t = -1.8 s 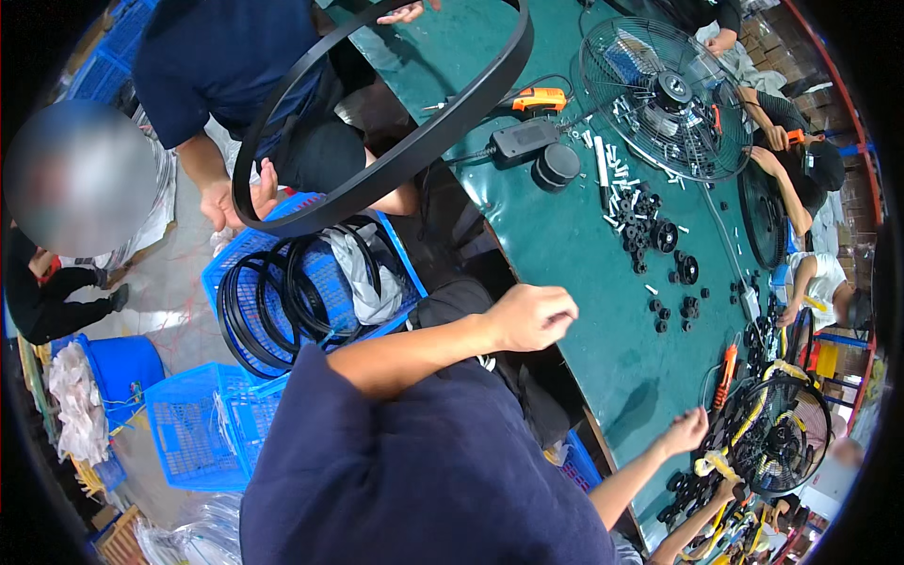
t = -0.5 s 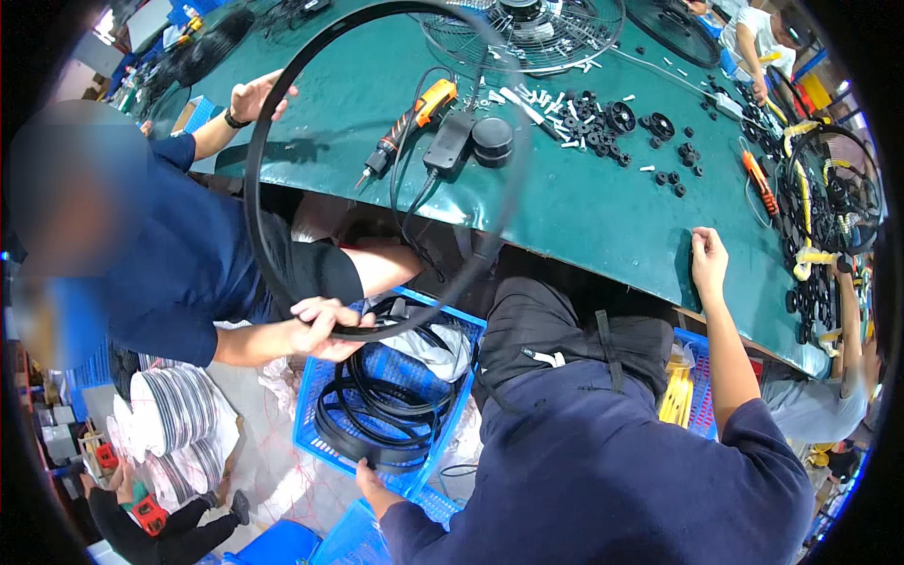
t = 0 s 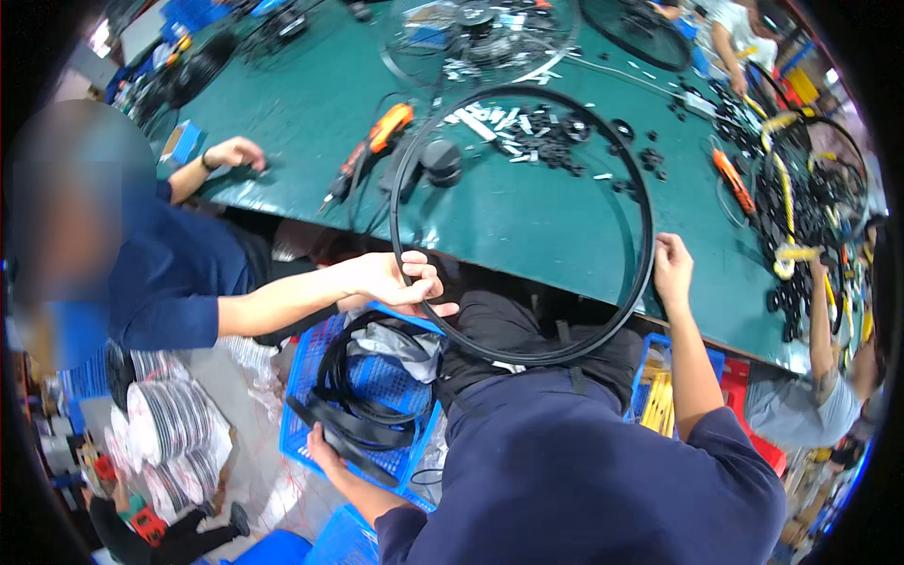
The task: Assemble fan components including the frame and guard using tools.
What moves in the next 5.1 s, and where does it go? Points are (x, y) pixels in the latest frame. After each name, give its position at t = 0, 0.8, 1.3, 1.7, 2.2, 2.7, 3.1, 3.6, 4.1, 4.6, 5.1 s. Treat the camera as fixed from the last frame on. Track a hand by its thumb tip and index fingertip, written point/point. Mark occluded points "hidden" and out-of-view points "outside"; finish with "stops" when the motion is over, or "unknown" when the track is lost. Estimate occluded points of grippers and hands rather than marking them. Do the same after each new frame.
black plastic fan ring: (523, 223) (532, 225) (525, 225) (527, 224) (529, 231) (572, 233) (587, 245) (589, 245) (578, 249) (604, 257) (598, 265)
black plastic fan ring: (343, 441) (367, 409) (371, 420) (335, 442) outside stops
left hand: (317, 424)/(322, 424) (351, 392)/(358, 399) (351, 402)/(360, 412) (304, 401)/(305, 420) (431, 207)/(405, 186) (555, 146)/(532, 117) (648, 167)/(644, 121) (647, 171)/(654, 120) (605, 153)/(608, 119) (606, 165)/(612, 130) (606, 184)/(610, 151)
right hand: (660, 242)/(658, 237) (659, 244)/(656, 240) (656, 241)/(653, 239) (658, 242)/(655, 240) (656, 256)/(664, 238) (673, 301)/(691, 284) (675, 305)/(691, 286) (676, 304)/(693, 286) (668, 310)/(681, 289) (751, 245)/(761, 195) (717, 252)/(725, 209)

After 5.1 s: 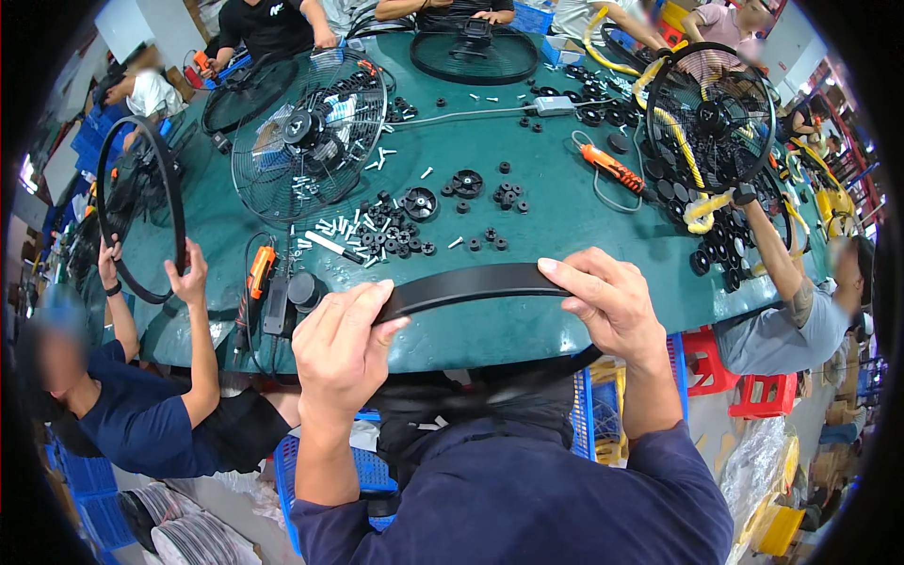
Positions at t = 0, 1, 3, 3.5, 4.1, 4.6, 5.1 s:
black plastic fan ring: (469, 336) (499, 351) (557, 290) (449, 208) (425, 165) (412, 181) (455, 163)
left hand: (394, 307)/(380, 280) (511, 353)/(484, 311) (429, 161)/(429, 128) (257, 147)/(259, 120) (197, 223)/(217, 200) (173, 259)/(211, 222) (230, 276)/(255, 225)
right hand: (559, 302)/(543, 262) (541, 362)/(513, 307) (533, 169)/(552, 145) (684, 83)/(638, 31) (688, 242)/(673, 164) (689, 210)/(671, 157) (658, 191)/(648, 151)

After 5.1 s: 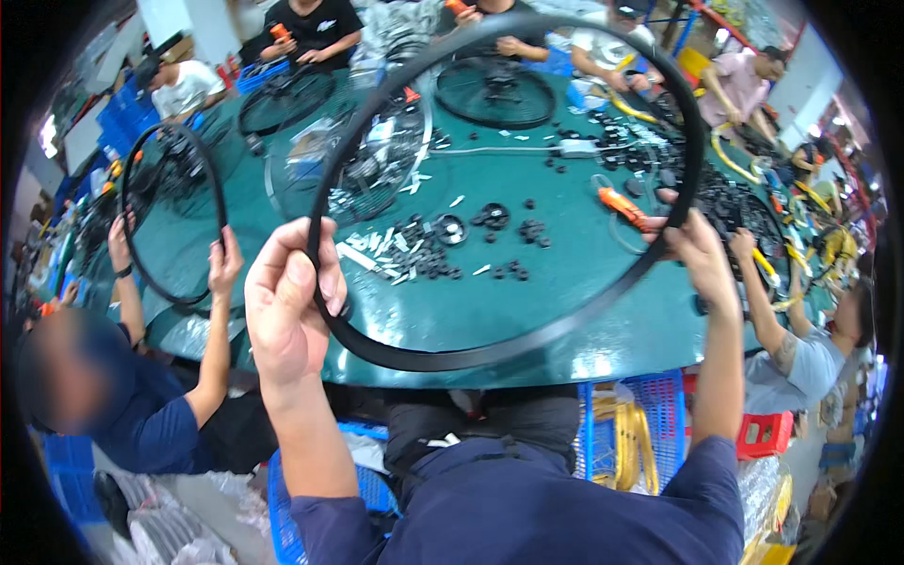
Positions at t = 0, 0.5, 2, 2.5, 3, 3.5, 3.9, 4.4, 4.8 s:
black plastic fan ring: (506, 192) (580, 268) (499, 242) (491, 245) (486, 285) (500, 285) (494, 283) (466, 284) (468, 265)
left hand: (297, 261)/(321, 220) (549, 309)/(567, 292) (365, 265)/(388, 234) (360, 262)/(387, 238) (379, 277)/(400, 248) (401, 275)/(424, 246) (398, 271)/(419, 240) (314, 271)/(334, 260) (321, 272)/(335, 259)
right hand: (671, 231)/(663, 195) (615, 230)/(608, 216) (613, 229)/(607, 220) (602, 236)/(596, 226) (567, 271)/(559, 257) (567, 271)/(559, 258) (567, 269)/(558, 263) (604, 239)/(589, 235) (603, 235)/(589, 227)

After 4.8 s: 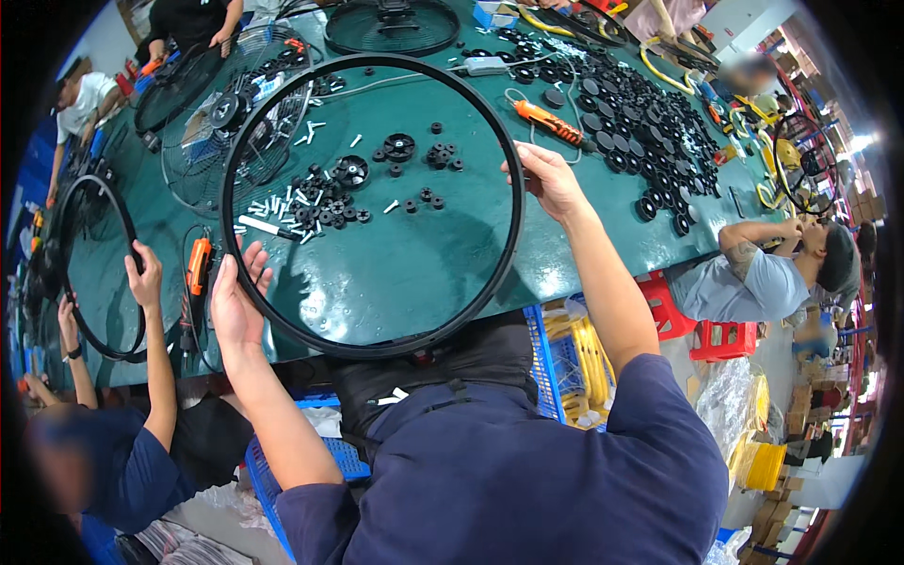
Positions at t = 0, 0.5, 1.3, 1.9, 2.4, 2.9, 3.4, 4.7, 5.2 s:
black plastic fan ring: (373, 206) (378, 210) (377, 204) (587, 85) (445, 228) (426, 249) (429, 258) (470, 199) (454, 195)
left hand: (225, 255)/(238, 236) (225, 256)/(242, 238) (225, 270)/(241, 250) (250, 216)/(272, 197) (292, 199)/(316, 167) (306, 273)/(290, 227) (322, 310)/(291, 251) (277, 169)/(291, 172) (259, 174)/(280, 182)
right hand: (520, 148)/(504, 142) (528, 150)/(510, 146) (531, 156)/(517, 142) (741, 211)/(724, 122) (414, 389)/(404, 364) (480, 297)/(478, 288) (564, 259)/(551, 273) (643, 135)/(611, 132) (648, 136)/(595, 137)

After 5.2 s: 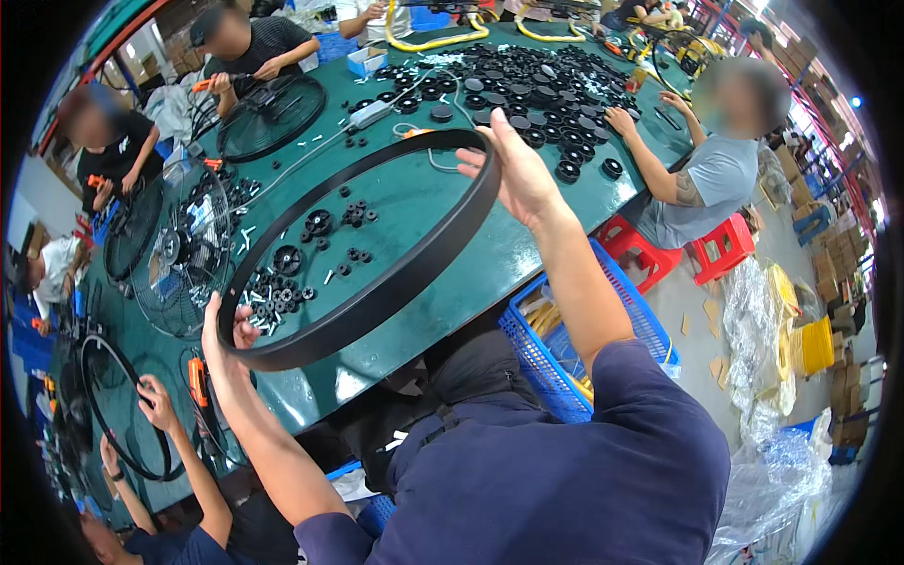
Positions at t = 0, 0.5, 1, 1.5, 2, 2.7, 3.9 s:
black plastic fan ring: (359, 249) (358, 253) (387, 242) (396, 252) (360, 251) (277, 238) (344, 263)
left hand: (211, 292)/(231, 291) (206, 299)/(230, 299) (201, 313)/(223, 281) (284, 372)/(277, 343) (268, 264)/(221, 172) (135, 281)/(131, 268) (186, 311)/(208, 309)
right hand: (500, 109)/(467, 134) (494, 114)/(471, 131) (521, 141)/(486, 161) (521, 133)/(494, 106) (411, 211)/(297, 89) (526, 182)/(483, 138) (466, 133)/(460, 153)

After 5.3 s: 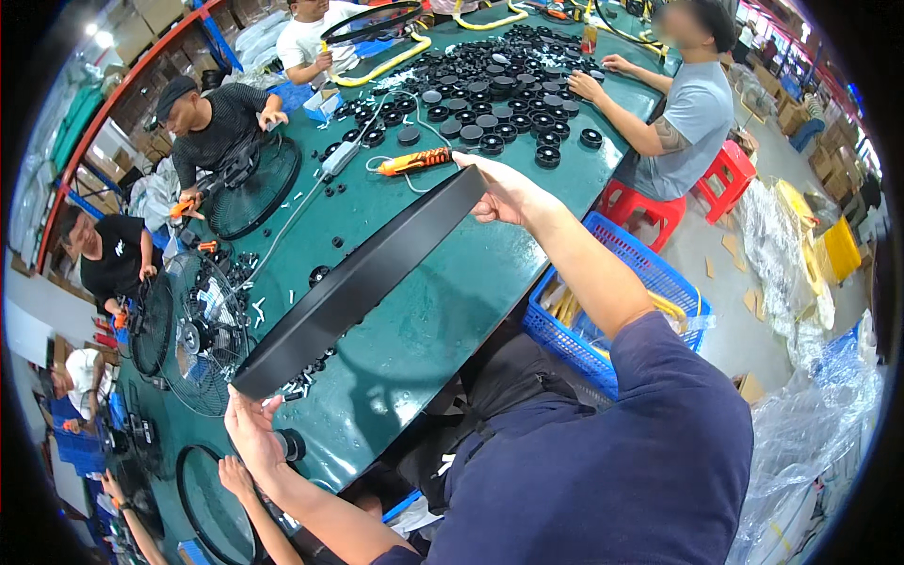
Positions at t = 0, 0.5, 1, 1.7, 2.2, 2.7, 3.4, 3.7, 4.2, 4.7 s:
black plastic fan ring: (359, 282) (353, 290) (344, 281) (479, 319) (425, 314) (469, 320) (416, 330) (408, 338) stops
wire fan guard with motor: (201, 336) (201, 336) (201, 336) (201, 336) (201, 336) (201, 336) (201, 336) (201, 336) (200, 340) (154, 343)
left hand: (229, 389)/(248, 381) (226, 397)/(244, 384) (234, 397)/(246, 383) (394, 410)/(383, 399) (353, 408)/(341, 399) (397, 407)/(379, 399) (338, 403)/(326, 393) (332, 404)/(317, 397) (264, 369)/(253, 371) (153, 373)/(161, 382)
right hand: (456, 152)/(476, 181) (452, 153)/(459, 186) (463, 134)/(453, 182) (549, 207)/(532, 191) (499, 211)/(488, 193) (545, 230)/(533, 212) (498, 253)/(491, 234) (464, 238)/(461, 230) (366, 345)/(376, 340) (359, 339)/(370, 337)

